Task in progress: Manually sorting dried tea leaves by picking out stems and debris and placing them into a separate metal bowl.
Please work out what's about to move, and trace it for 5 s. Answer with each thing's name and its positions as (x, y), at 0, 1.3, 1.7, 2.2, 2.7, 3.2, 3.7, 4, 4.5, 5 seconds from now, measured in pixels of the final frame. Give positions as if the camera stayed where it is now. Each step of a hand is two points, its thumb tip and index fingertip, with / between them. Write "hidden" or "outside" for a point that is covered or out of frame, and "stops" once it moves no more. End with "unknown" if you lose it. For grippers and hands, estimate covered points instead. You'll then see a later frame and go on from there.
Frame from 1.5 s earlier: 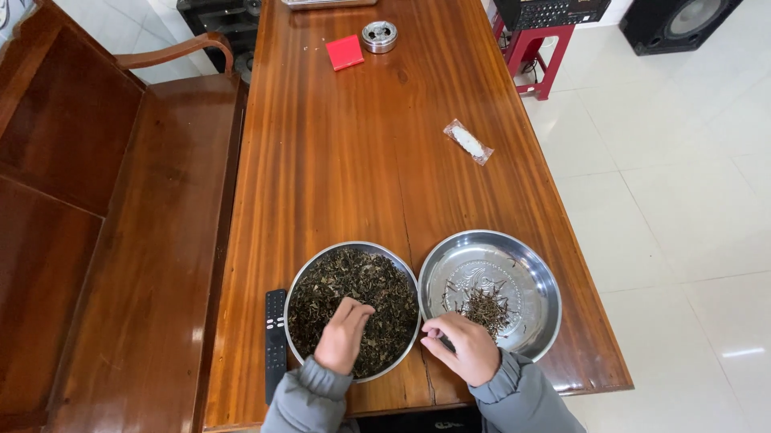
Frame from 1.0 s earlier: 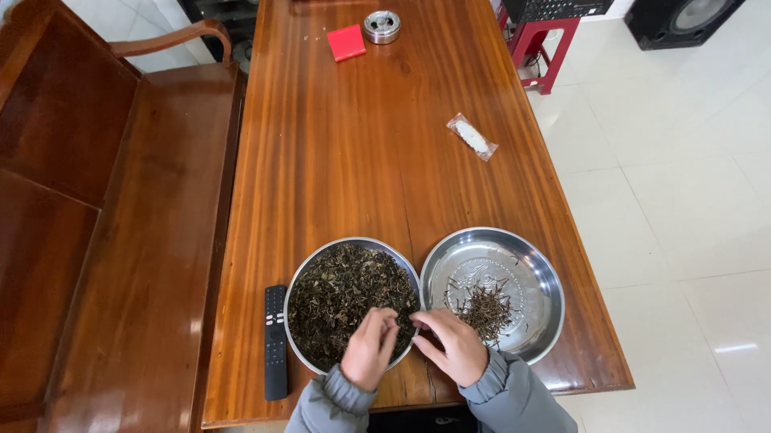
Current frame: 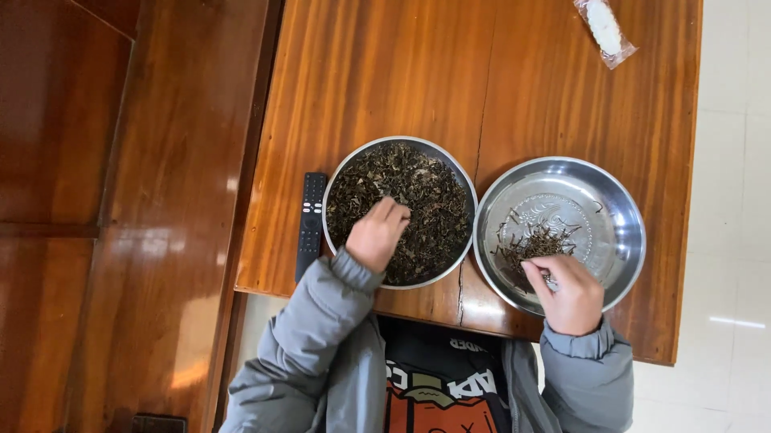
dried tea stem: hidden hidden hidden hidden (423, 217) (475, 267) (478, 270) (520, 252) hidden hidden
left hand: (409, 221)/(408, 218) (397, 203)/(402, 203) (395, 199)/(401, 199) (390, 201)/(399, 198) (412, 224)/(424, 221) (475, 266)/(467, 267) (477, 270)/(474, 266) (426, 249)/(427, 241) (411, 259)/(401, 212) (400, 228)/(402, 219)
right hand: (526, 264)/(531, 264) (513, 265)/(521, 257) (509, 266)/(517, 259) (507, 267)/(513, 259) (495, 266)/(502, 259) (480, 269)/(482, 266) (482, 269)/(485, 269) (518, 258)/(523, 253) (544, 252)/(554, 247) (536, 256)/(545, 249)

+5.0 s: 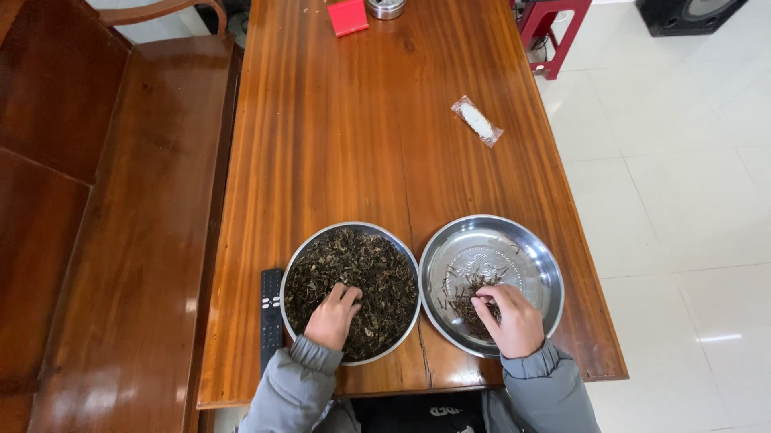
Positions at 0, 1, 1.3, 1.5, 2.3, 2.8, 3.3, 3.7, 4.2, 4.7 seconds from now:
left hand: (359, 304)/(359, 296) (354, 284)/(344, 282) (350, 285)/(346, 280) (353, 284)/(351, 277) (358, 273)/(360, 272) (344, 282)/(362, 270) (361, 278)/(365, 277) (362, 278)/(360, 280) (363, 282)/(360, 276) (362, 278)/(366, 271)
right hand: (475, 300)/(481, 293) (471, 303)/(476, 300) (471, 303)/(475, 300) (470, 303)/(475, 300) (471, 308)/(476, 298) (470, 308)/(474, 300) (465, 308)/(470, 301) (457, 310)/(461, 303) (451, 311)/(456, 305) (449, 313)/(453, 307)

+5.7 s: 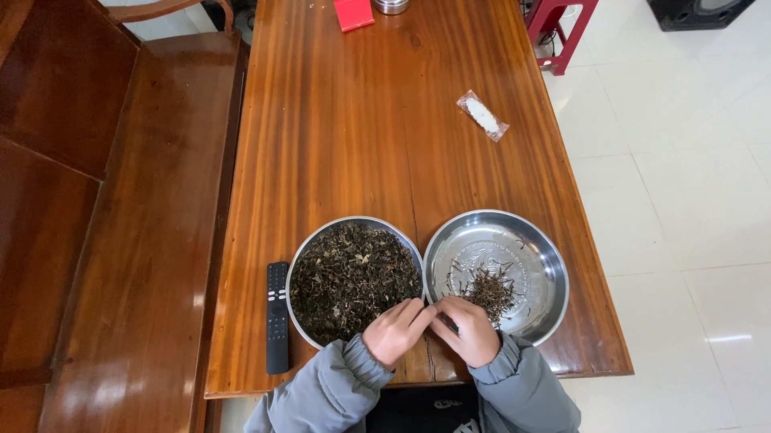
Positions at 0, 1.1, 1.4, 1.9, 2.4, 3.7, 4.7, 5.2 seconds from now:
dried tea stem: hidden hidden hidden (356, 283) (417, 314) hidden hidden hidden
left hand: (424, 313)/(432, 310) (355, 278)/(354, 278) (347, 288)/(351, 277) (355, 285)/(357, 287) (416, 312)/(415, 314) (359, 281)/(352, 285) (350, 295)/(345, 283) (354, 295)/(349, 285)
right hand: (429, 315)/(434, 315) (473, 293)/(476, 288) (468, 295)/(468, 293) (440, 309)/(444, 304) (420, 315)/(428, 312) (466, 300)/(471, 294) stops

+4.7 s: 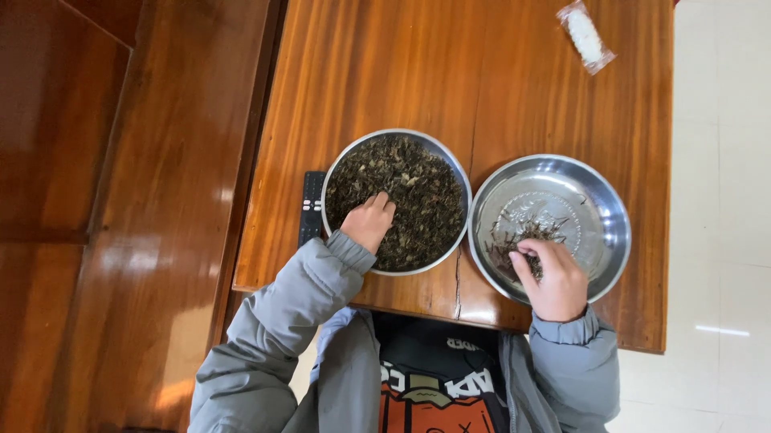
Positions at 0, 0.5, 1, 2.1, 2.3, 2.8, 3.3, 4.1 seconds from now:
dried tea stem: hidden hidden hidden (463, 262) (465, 263) (457, 259) (466, 271) (549, 254)
left hand: (389, 222)/(387, 208) (392, 222)/(388, 211) (387, 218)/(391, 207) (455, 264)/(458, 259) (457, 268)/(464, 265) (447, 261)/(457, 258) (466, 269)/(463, 267) (396, 226)/(392, 222)
right hand: (515, 252)/(521, 247) (519, 253)/(524, 249) (517, 254)/(522, 251) (467, 267)/(469, 262) (468, 266)/(470, 263) (527, 253)/(533, 241) (465, 275)/(472, 270) (550, 251)/(557, 255)

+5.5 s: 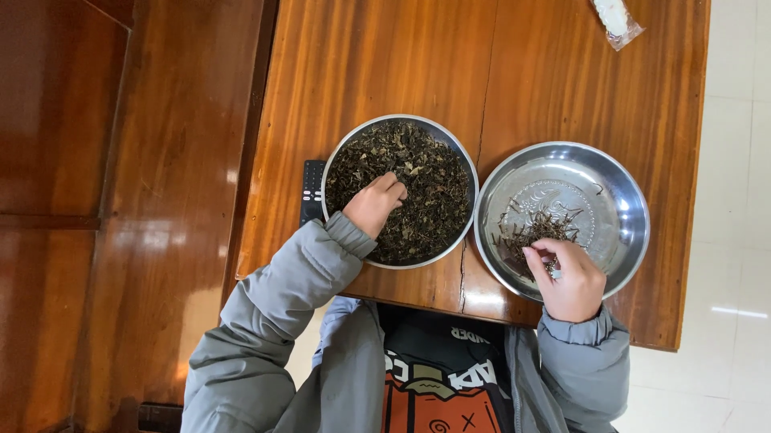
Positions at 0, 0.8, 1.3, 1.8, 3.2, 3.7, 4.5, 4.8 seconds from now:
dried tea stem: hidden hidden hidden hidden (416, 181) (519, 243) (552, 243) (549, 241)
left hand: (403, 201)/(400, 195) (406, 182)/(410, 182) (405, 184)/(409, 182) (392, 190)/(410, 186) (409, 184)/(415, 179) (512, 244)/(515, 239) (541, 239)/(544, 239) (535, 241)/(535, 232)
right hand: (529, 243)/(536, 244) (530, 249)/(541, 241) (527, 251)/(537, 244) (526, 250)/(536, 245) (514, 250)/(520, 248) (519, 254)/(524, 239) (558, 250)/(560, 246) (562, 250)/(565, 244)

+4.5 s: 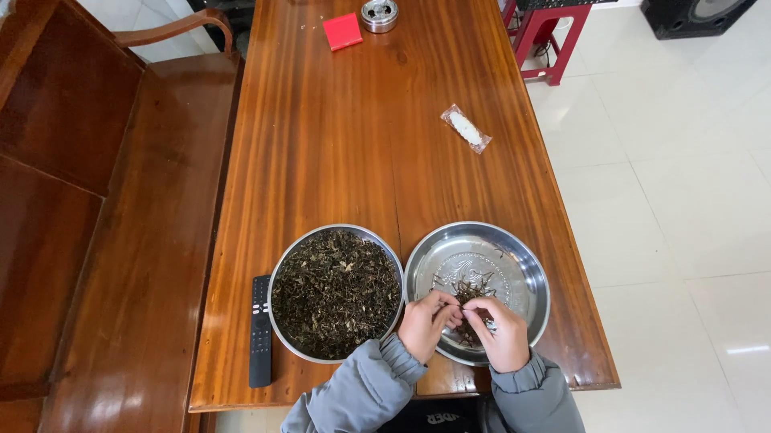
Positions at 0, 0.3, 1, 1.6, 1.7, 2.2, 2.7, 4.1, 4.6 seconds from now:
left hand: (454, 306)/(457, 305) (457, 310)/(455, 301) (445, 321)/(430, 331) (367, 303)/(360, 295) (366, 299)/(360, 295) (362, 293)/(363, 292) (358, 290)/(364, 294) (453, 320)/(451, 315) (451, 318)/(453, 312)
right hand: (466, 311)/(467, 307) (472, 311)/(472, 305) (460, 308)/(461, 309) (440, 314)/(437, 313) (440, 316)/(438, 314) (441, 320)/(442, 314) (438, 322)/(441, 313) (457, 316)/(453, 315) (459, 317)/(457, 313)

